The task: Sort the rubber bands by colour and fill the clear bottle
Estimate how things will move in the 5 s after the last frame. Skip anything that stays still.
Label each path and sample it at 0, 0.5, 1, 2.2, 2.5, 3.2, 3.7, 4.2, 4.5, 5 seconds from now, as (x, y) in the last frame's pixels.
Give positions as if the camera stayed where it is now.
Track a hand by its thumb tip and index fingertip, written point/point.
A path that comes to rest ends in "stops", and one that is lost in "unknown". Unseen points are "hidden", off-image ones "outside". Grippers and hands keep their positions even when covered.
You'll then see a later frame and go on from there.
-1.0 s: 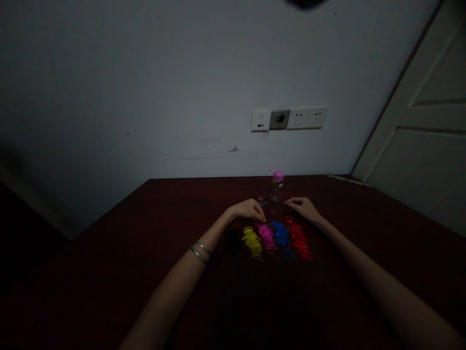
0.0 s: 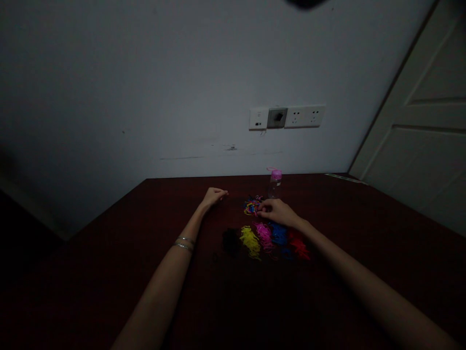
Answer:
yellow rubber band: hidden hidden hidden hidden hidden (247, 208) (246, 206) (246, 224) hidden hidden
left hand: (228, 191)/(228, 196) (225, 192)/(226, 195) (226, 192)/(226, 196) (245, 204)/(247, 203) (248, 205)/(249, 206) (245, 208)/(247, 208) (247, 205)/(247, 206) (248, 222)/(248, 223) (246, 208)/(246, 210) (232, 195)/(232, 197)
right hand: (259, 213)/(260, 213) (260, 215)/(260, 216) (262, 211)/(261, 211) (288, 204)/(285, 206) (290, 203)/(287, 205) (289, 204)/(287, 206) (290, 204)/(287, 206) (289, 204)/(287, 206) (286, 202)/(283, 204) (255, 216)/(250, 216)

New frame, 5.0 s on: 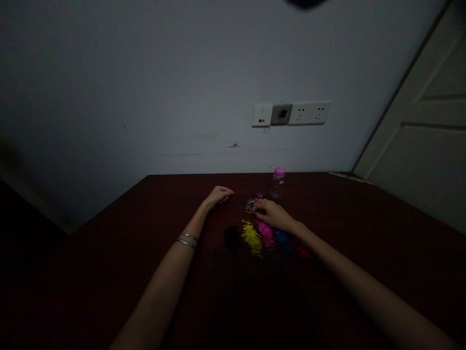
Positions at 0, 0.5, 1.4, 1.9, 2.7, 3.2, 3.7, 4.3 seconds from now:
left hand: (233, 192)/(233, 194) (235, 194)/(234, 196) (234, 194)/(234, 196) (241, 200)/(241, 200) (246, 206)/(248, 207) (246, 200)/(246, 200) stops
right hand: (257, 214)/(252, 214) (256, 213)/(250, 212) (256, 217)/(248, 215) (271, 203)/(268, 204) (292, 200)/(290, 201) stops

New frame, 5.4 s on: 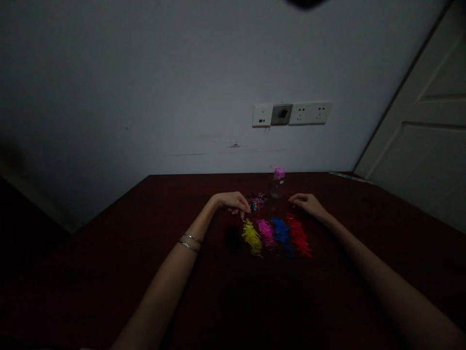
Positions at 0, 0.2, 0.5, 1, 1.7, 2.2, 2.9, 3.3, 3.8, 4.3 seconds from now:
red rubber band: hidden hidden hidden (260, 213) (273, 207) (292, 213) hidden hidden hidden hidden
left hand: (249, 213)/(250, 216) (247, 206)/(247, 210) (242, 197)/(242, 201) (241, 198)/(241, 201) (240, 198)/(240, 201) (240, 198)/(241, 195) (243, 204)/(244, 202) (241, 202)/(242, 204) (241, 198)/(240, 200) (242, 200)/(237, 204)
right hand: (290, 201)/(289, 202) (290, 200)/(288, 201) (271, 207)/(271, 209) (260, 215)/(263, 216) (276, 206)/(274, 208) (297, 212)/(293, 214) (298, 203)/(297, 204) stops

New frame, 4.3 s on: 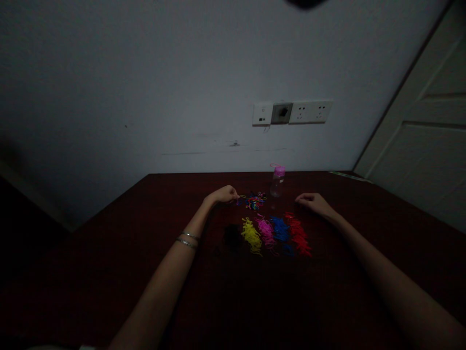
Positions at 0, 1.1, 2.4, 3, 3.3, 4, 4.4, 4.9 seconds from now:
pink rubber band: (237, 201) (262, 218) hidden hidden hidden hidden hidden hidden
black rubber band: hidden hidden hidden hidden (263, 204) (237, 213) hidden hidden
left hand: (241, 198)/(236, 203) (265, 218)/(261, 219) (236, 184)/(237, 192) (235, 185)/(237, 192) (235, 185)/(237, 192) (236, 185)/(237, 192) (237, 187)/(238, 194) (244, 200)/(242, 200)
right hand: (297, 201)/(296, 203) (297, 201)/(296, 203) (265, 206)/(264, 206) (265, 207)/(261, 206) (266, 206)/(262, 206) (244, 215)/(238, 213) (248, 211)/(240, 209) (289, 196)/(284, 194)

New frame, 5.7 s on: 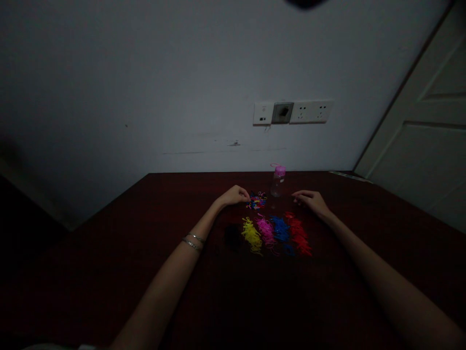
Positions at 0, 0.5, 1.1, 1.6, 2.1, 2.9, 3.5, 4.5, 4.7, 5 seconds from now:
blue rubber band: (250, 202) (273, 216) hidden hidden hidden hidden hidden hidden hidden hidden
red rubber band: hidden hidden hidden (263, 204) (267, 198) (288, 209) hidden hidden hidden hidden
yellow rubber band: (244, 196) (244, 196) (244, 196) (244, 196) (244, 196) (244, 196) (244, 196) (243, 197) (249, 208) (249, 219)
left hand: (249, 201)/(250, 202) (273, 214)/(275, 216) (234, 185)/(236, 188) (231, 187)/(232, 189) (231, 188)/(233, 189) (234, 191)/(235, 192) (241, 198)/(243, 196) (238, 197)/(242, 198) (244, 207)/(246, 209) (245, 216)/(249, 215)
right hand: (297, 197)/(293, 197) (296, 197)/(292, 197) (283, 199)/(279, 200) (266, 207)/(264, 207) (271, 199)/(269, 199) (292, 207)/(290, 210) (301, 201)/(297, 202) (308, 197)/(305, 198) stops

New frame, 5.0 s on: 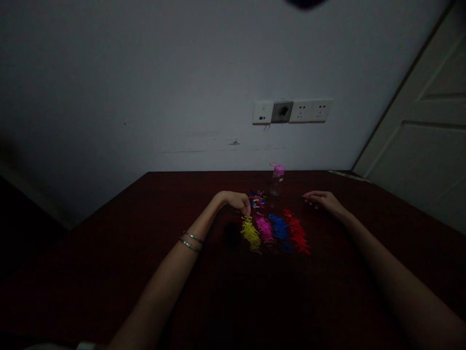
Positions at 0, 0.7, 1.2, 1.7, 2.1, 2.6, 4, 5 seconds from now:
red rubber band: hidden hidden hidden (265, 201) (265, 200) (283, 199) hidden hidden
pink rubber band: hidden hidden hidden hidden hidden hidden (247, 205) (258, 216)
left hand: (244, 215)/(248, 214) (244, 191)/(244, 196) (232, 189)/(233, 194) (231, 190)/(233, 194) (231, 190)/(233, 194) (231, 191)/(233, 194) (246, 207)/(246, 205) (254, 215)/(257, 217)
right hand: (307, 197)/(303, 198) (284, 198)/(281, 197) (270, 208)/(265, 205) (269, 206)/(263, 204) (269, 206)/(265, 205) (285, 200)/(283, 198) (303, 196)/(299, 196) (302, 197)/(299, 196)

